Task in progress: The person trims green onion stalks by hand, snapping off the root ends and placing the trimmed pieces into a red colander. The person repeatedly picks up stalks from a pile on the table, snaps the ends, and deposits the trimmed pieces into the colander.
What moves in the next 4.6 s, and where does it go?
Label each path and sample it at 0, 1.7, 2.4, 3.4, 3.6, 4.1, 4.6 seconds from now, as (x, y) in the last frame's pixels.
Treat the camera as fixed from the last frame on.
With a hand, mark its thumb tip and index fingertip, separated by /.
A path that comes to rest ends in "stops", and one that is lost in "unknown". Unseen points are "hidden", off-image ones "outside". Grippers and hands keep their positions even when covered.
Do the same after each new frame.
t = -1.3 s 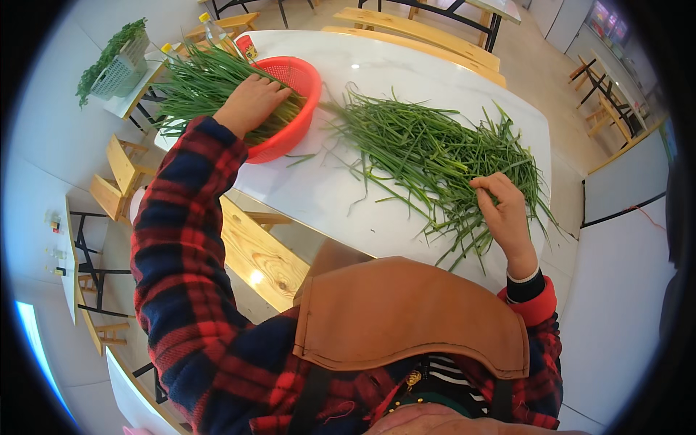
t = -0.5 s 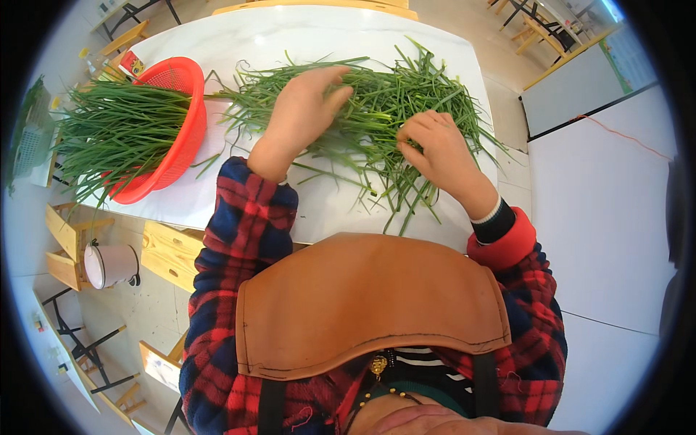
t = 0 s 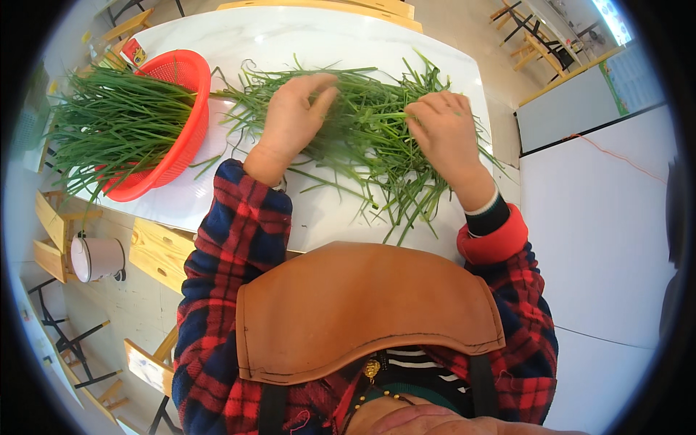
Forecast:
small bunch of green onion stalks: hidden (359, 87) (332, 83) (279, 65) (281, 67) (277, 78) (235, 86)
left hand: (332, 93)/(331, 80) (357, 100)/(362, 101) (328, 76)/(336, 76) (257, 55)/(265, 50) (257, 55)/(269, 49) (247, 59)/(266, 56) (221, 61)/(236, 63)
right hand: (413, 116)/(414, 114) (372, 81)/(367, 74) (384, 85)/(381, 84) (318, 92)/(314, 93) (326, 89)/(321, 97) (333, 103)/(342, 110) (389, 55)/(379, 67)

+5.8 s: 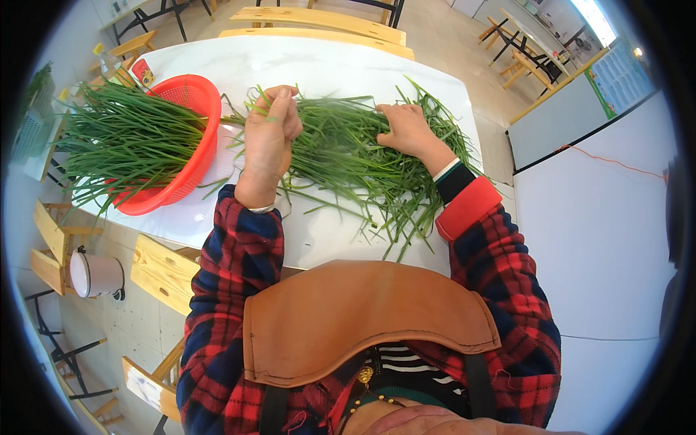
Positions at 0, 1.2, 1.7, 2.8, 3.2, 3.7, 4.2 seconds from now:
small bunch of green onion stalks: (272, 111) (271, 111) (268, 112) (278, 115) (325, 92) (373, 83) (350, 51)
left hand: (285, 88)/(294, 90) (282, 88)/(292, 90) (282, 89)/(293, 90) (295, 100)/(304, 104) (348, 81)/(351, 87) (395, 85)/(390, 81) (366, 48)/(372, 49)
right hand: (381, 128)/(382, 115) (410, 150)/(406, 119) (414, 137)/(407, 108) (418, 109)/(415, 107) (414, 113)/(413, 109) (427, 92)/(428, 94) (423, 91)/(422, 90)

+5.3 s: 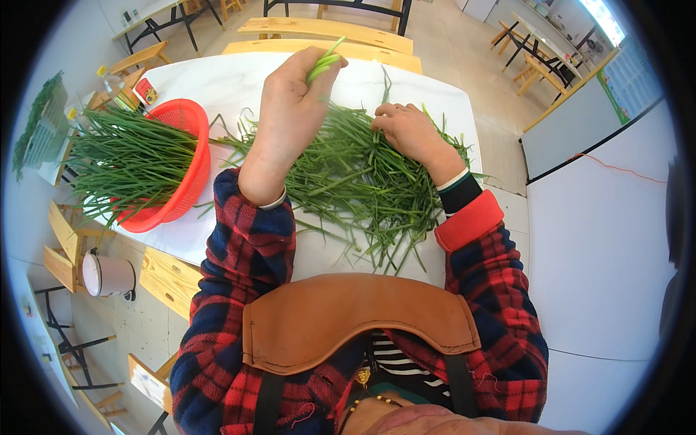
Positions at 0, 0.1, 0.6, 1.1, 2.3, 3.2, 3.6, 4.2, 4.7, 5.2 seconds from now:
small bunch of green onion stalks: (321, 67) (322, 68) (336, 74) (376, 115) (372, 114) (328, 79) (298, 63) (322, 72) (366, 106) (385, 134)
left hand: (337, 59)/(340, 65) (339, 61)/(341, 67) (357, 74)/(356, 76) (381, 120)/(386, 95) (388, 118)/(394, 111) (364, 80)/(371, 73) (324, 48)/(342, 43) (350, 60)/(364, 54) (380, 107)/(377, 98) (382, 142)/(384, 120)
right hand: (388, 129)/(378, 127) (389, 132)/(378, 130) (391, 97)/(387, 89) (391, 106)/(384, 96) (386, 151)/(379, 135) (419, 170)/(403, 167) (412, 151)/(410, 150) (404, 147)/(409, 147) (415, 136)/(415, 127) (409, 143)/(408, 131)

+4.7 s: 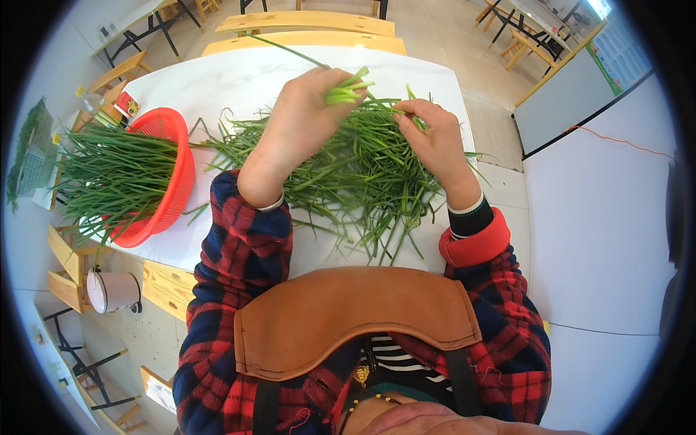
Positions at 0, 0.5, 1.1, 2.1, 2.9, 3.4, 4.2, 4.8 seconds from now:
small bunch of green onion stalks: (343, 92) (366, 120) (357, 109) (364, 101) (367, 104) (341, 86) (285, 56) (326, 75)
left hand: (357, 92)/(354, 83) (364, 128)/(365, 105) (368, 120)/(366, 111) (378, 106)/(385, 107) (387, 118)/(388, 110) (364, 89)/(372, 91) (305, 50)/(315, 42) (354, 84)/(350, 77)
right hand: (398, 119)/(398, 109) (392, 126)/(390, 114) (409, 110)/(406, 98) (389, 116)/(392, 115) (421, 110)/(420, 99) (430, 94)/(423, 89) (400, 132)/(398, 128) (400, 114)/(401, 110)

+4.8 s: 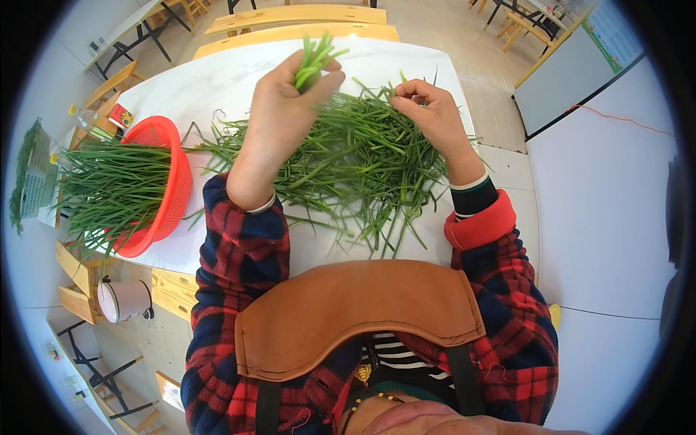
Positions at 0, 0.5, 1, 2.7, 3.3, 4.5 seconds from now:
small bunch of green onion stalks: (311, 69) (338, 80) (247, 64) (314, 75) (211, 66) (350, 96)
left hand: (340, 74)/(336, 67) (357, 87)/(355, 78) (275, 48)/(280, 43) (344, 73)/(345, 71) (228, 37)/(229, 41) (368, 108)/(364, 99)
right hand: (393, 101)/(394, 97) (381, 113)/(382, 103) (428, 95)/(420, 75) (379, 106)/(382, 97) (427, 88)/(423, 77) (400, 122)/(402, 119)

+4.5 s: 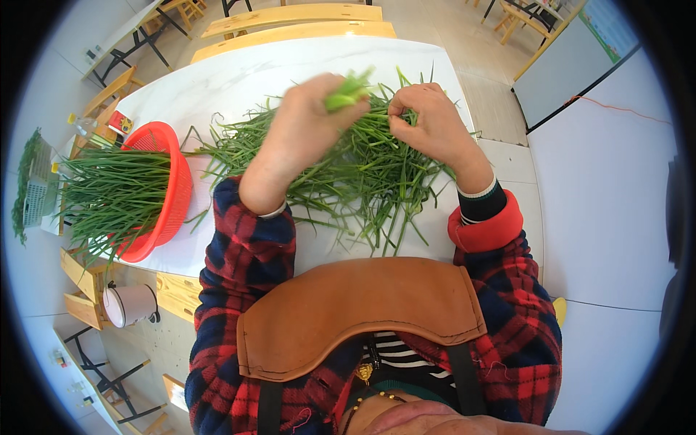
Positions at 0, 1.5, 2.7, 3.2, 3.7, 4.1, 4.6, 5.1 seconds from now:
small bunch of green onion stalks: (345, 95) (287, 60) (325, 79) (338, 93) (330, 88) (333, 90) (333, 88) (359, 113)
left hand: (364, 105)/(360, 96) (299, 64)/(295, 57) (332, 89)/(323, 88) (334, 107)/(327, 95) (331, 100)/(324, 88) (333, 102)/(327, 92) (333, 99)/(324, 89) (351, 121)/(348, 108)
right hand: (397, 118)/(398, 116) (377, 108)/(376, 103) (383, 121)/(383, 118) (403, 104)/(401, 100) (387, 139)/(387, 135) (391, 143)/(389, 140) (392, 146)/(394, 142) (378, 121)/(378, 117)

